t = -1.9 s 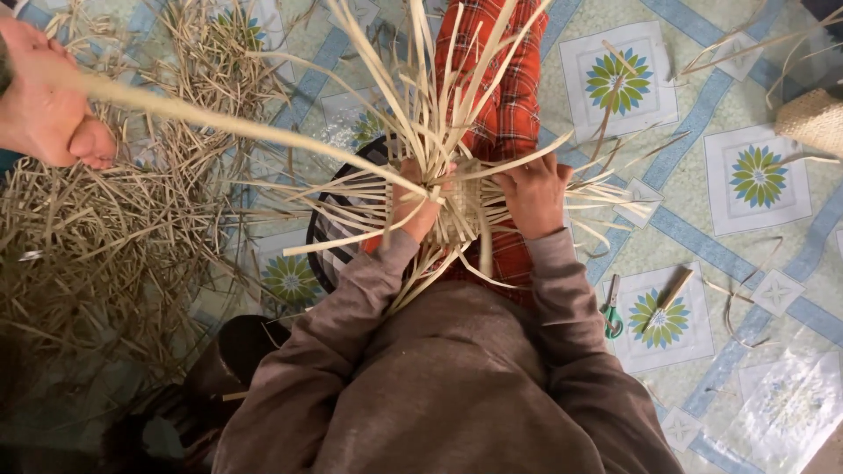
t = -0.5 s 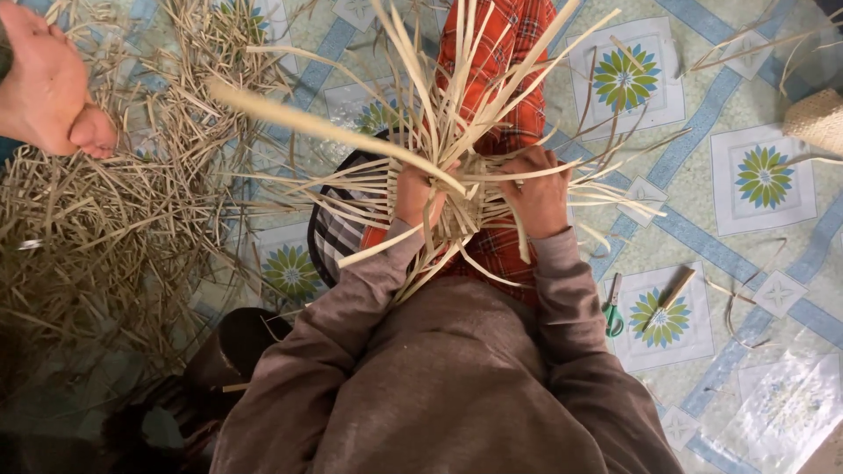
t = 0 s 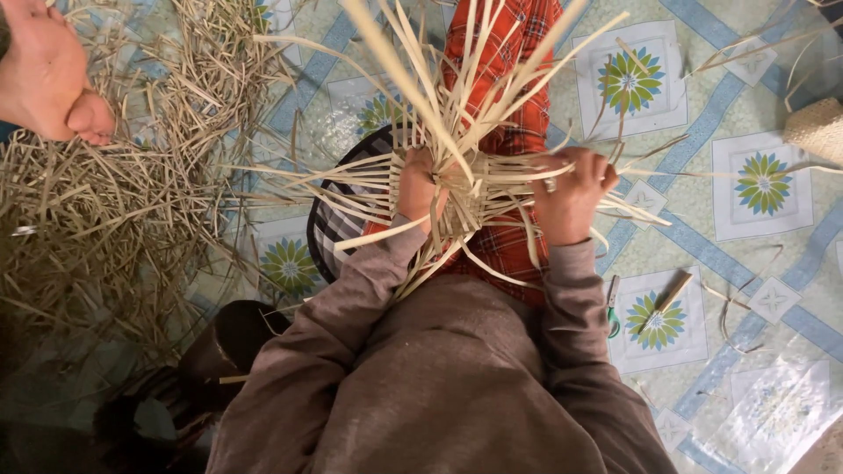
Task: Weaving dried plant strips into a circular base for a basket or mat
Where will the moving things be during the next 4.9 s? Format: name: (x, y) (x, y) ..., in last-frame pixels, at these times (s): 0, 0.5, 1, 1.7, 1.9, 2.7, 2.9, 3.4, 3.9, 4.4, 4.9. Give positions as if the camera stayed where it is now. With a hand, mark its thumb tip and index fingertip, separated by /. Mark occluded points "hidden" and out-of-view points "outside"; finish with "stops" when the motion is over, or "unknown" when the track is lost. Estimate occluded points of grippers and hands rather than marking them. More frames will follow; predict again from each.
left hand: (459, 162)/(443, 151) (460, 162)/(442, 144) (462, 171)/(452, 152) (464, 166)/(449, 145) (459, 161)/(443, 132) (456, 167)/(446, 149) (455, 171)/(447, 149) (453, 159)/(447, 140) (455, 178)/(454, 142) stops
right hand: (531, 165)/(537, 160) (527, 165)/(534, 168) (502, 183)/(520, 178) (523, 180)/(539, 183) (533, 182)/(553, 174) (510, 188)/(524, 194) (529, 190)/(544, 190) (500, 207)/(508, 206) (509, 201)/(517, 205) (524, 194)/(528, 194) (500, 214)/(503, 209)

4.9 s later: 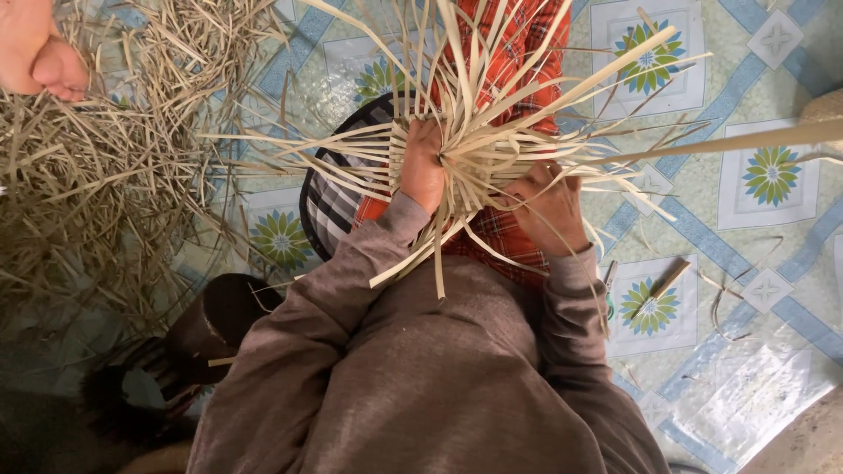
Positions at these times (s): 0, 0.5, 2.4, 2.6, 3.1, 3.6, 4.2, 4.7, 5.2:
partly woven straw basket base with long loose strips: (456, 163) (458, 162) (467, 156) (466, 158) (470, 158) stops
left hand: (471, 142)/(465, 128) (468, 143)/(464, 126) (464, 127)/(479, 115) (492, 138)/(504, 119) (493, 144)/(496, 115) (494, 151)/(499, 119) (510, 156)/(500, 126) (508, 149)/(500, 130) (501, 119)/(488, 121)
right hand: (507, 200)/(510, 195) (519, 192)/(524, 197) (539, 138)/(543, 129) (549, 140)/(563, 139) (533, 146)/(549, 146) (552, 157)/(555, 151) (542, 149)/(547, 141) (755, 136)/(746, 64) (528, 125)/(525, 113)

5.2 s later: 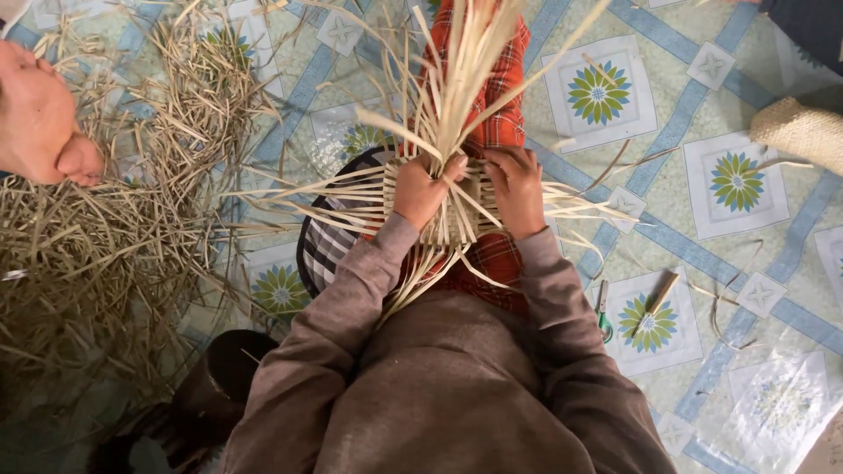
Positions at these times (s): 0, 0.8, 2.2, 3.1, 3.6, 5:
left hand: (461, 159)/(453, 162) (471, 178)/(454, 195) (462, 173)/(457, 156) (434, 158)/(440, 142) (438, 161)/(442, 145) (461, 175)/(457, 167)
right hand: (486, 161)/(482, 151) (486, 167)/(483, 163) (487, 166)/(493, 153) (523, 195)/(517, 185) (520, 195)/(519, 189) (521, 217)/(522, 202)

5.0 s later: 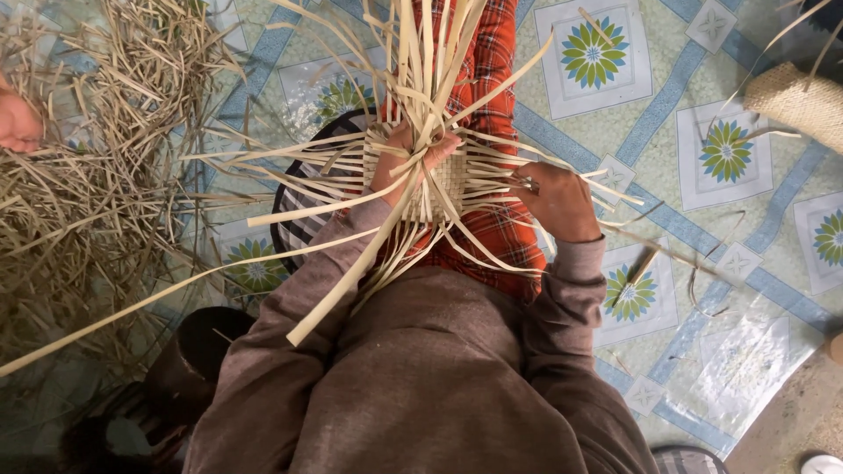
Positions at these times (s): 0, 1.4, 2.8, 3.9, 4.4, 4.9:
left hand: (455, 146)/(451, 136) (430, 136)/(431, 129) (471, 155)/(451, 149) (399, 190)/(430, 113) (419, 167)/(434, 127) (434, 150)/(438, 152)
right hand: (516, 192)/(517, 176) (506, 200)/(511, 177) (694, 204)/(677, 175) (460, 142)/(456, 126) (594, 245)/(603, 248) (476, 200)/(470, 198)

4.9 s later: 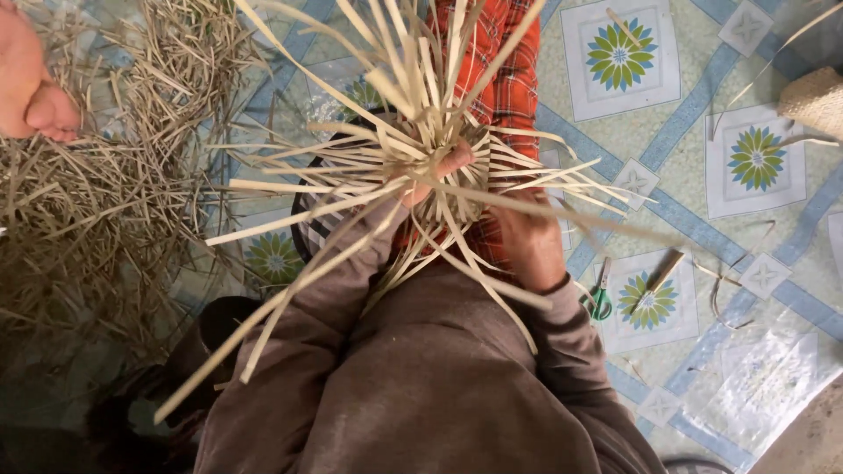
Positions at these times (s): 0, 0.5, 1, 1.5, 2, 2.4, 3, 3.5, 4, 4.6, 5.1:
partly woven straw basket base with long loose strips: (439, 169) (445, 173) (446, 175) (436, 165) (446, 168) (435, 155) (398, 124) (454, 169) (459, 175) (467, 173) (460, 172)
left hand: (454, 151)/(458, 153) (456, 154)/(461, 164) (463, 154)/(474, 162) (428, 126)/(443, 146) (447, 133)/(450, 149) (414, 114)/(430, 143) (386, 62)/(409, 85) (487, 137)/(484, 130) (497, 171)/(483, 96) (515, 177)/(502, 156) (494, 171)/(496, 155)
right hand: (495, 202)/(488, 200) (489, 212)/(491, 207) (541, 252)/(537, 238) (560, 235)/(555, 226) (536, 238)/(559, 186) (480, 227)/(490, 117) (540, 211)/(574, 148) (459, 158)/(484, 164) (546, 121)/(530, 136) (553, 137)/(544, 142) (746, 159)/(709, 173)

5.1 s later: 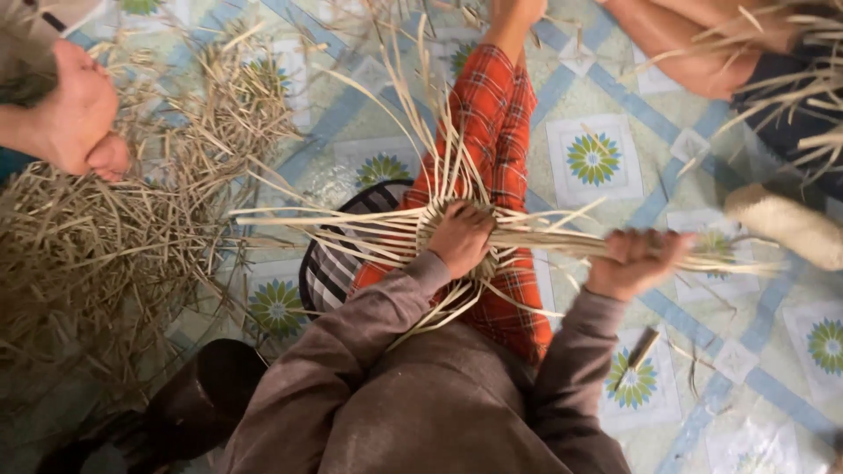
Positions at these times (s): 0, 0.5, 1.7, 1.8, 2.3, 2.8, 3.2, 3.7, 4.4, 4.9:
partly woven straw basket base with long loose strips: (458, 237) (461, 239) (472, 229) (471, 228) (474, 227) (463, 230) (462, 240) stops
left hand: (487, 240)/(489, 226) (497, 226)/(494, 218) (480, 217)/(479, 219) (480, 204)/(478, 228) (483, 203)/(481, 226) (477, 221)/(483, 218) (484, 228)/(464, 237) (498, 230)/(484, 232) (499, 244)/(485, 232) (499, 243)/(495, 217)
right hand: (691, 236)/(664, 247) outside (464, 261)/(496, 189) (470, 258)/(505, 187) (519, 229)/(533, 188) (456, 263)/(501, 191) (478, 242)/(476, 235) (480, 222)/(491, 196) (508, 233)/(508, 227) (520, 228)/(523, 233)

